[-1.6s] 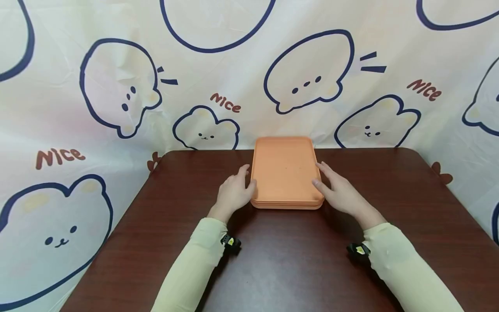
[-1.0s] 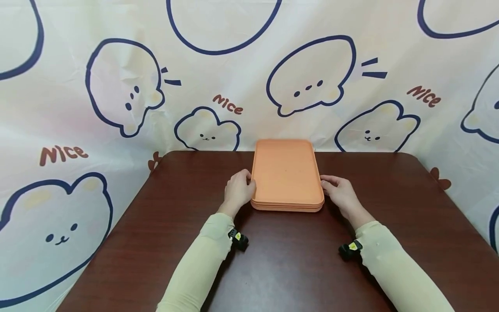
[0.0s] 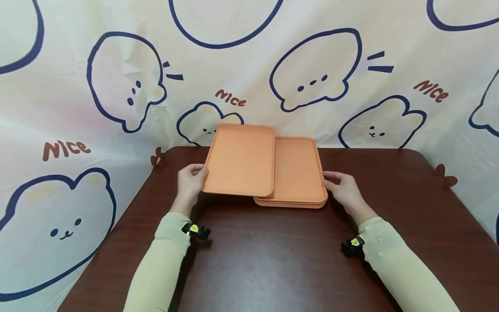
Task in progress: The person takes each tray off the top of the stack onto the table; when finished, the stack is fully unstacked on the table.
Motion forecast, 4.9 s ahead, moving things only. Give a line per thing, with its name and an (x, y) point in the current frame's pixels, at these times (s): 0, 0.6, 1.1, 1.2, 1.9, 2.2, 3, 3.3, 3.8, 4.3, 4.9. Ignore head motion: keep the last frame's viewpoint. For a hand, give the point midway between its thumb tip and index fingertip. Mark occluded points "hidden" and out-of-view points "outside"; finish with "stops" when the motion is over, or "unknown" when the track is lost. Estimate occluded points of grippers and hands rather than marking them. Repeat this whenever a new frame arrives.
orange plastic tray: (242, 159) (206, 166) (200, 170) stops
orange plastic tray: (290, 169) (290, 169) (290, 169) (290, 169) (290, 169) (290, 169) (284, 168) (274, 168) (260, 168) stops
left hand: (202, 167) (168, 174) (162, 175) (162, 176) (213, 165) (247, 174) (243, 176) (234, 176) (221, 174) stops
right hand: (317, 177) (317, 177) (318, 176) (318, 176) (320, 177) (324, 177) (309, 180) (299, 179) (286, 179) (285, 180) (291, 176)

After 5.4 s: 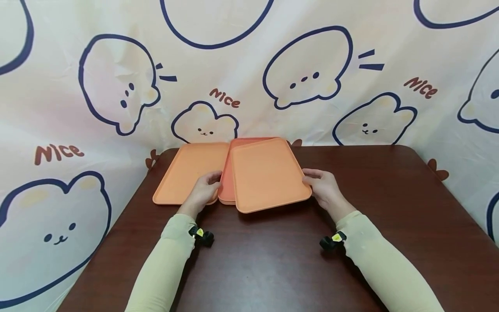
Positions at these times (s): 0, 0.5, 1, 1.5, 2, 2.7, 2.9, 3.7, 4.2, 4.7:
orange plastic tray: (268, 172) (297, 168) (328, 168) (327, 170) (321, 171) stops
coral red plastic tray: (231, 169) (231, 169) (231, 169) (231, 169) (231, 169) (231, 169) (231, 169) (231, 169) (231, 169) (256, 171)
right hand: (298, 174) (328, 172) (360, 175) (359, 177) (350, 181) (349, 179) (341, 173) (290, 173) (279, 177) (290, 167)

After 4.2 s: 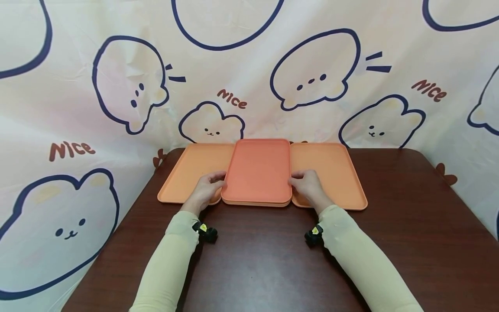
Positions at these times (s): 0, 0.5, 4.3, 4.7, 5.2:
coral red plastic tray: (259, 170) (267, 169) (395, 178) stops
right hand: (284, 178) (295, 168) (432, 182) (389, 165) (340, 167)

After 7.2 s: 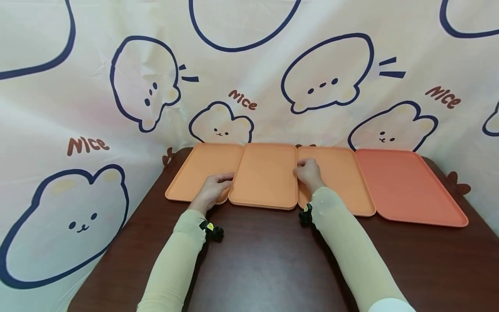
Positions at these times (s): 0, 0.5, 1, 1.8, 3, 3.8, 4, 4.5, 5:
orange plastic tray: (266, 175) (266, 175) (266, 175) (279, 170) (308, 191) (308, 242) (308, 251) (307, 253) hidden
right hand: (291, 165) (295, 162) (292, 165) (304, 158) (314, 155) (293, 195) (288, 204) (284, 209) unknown

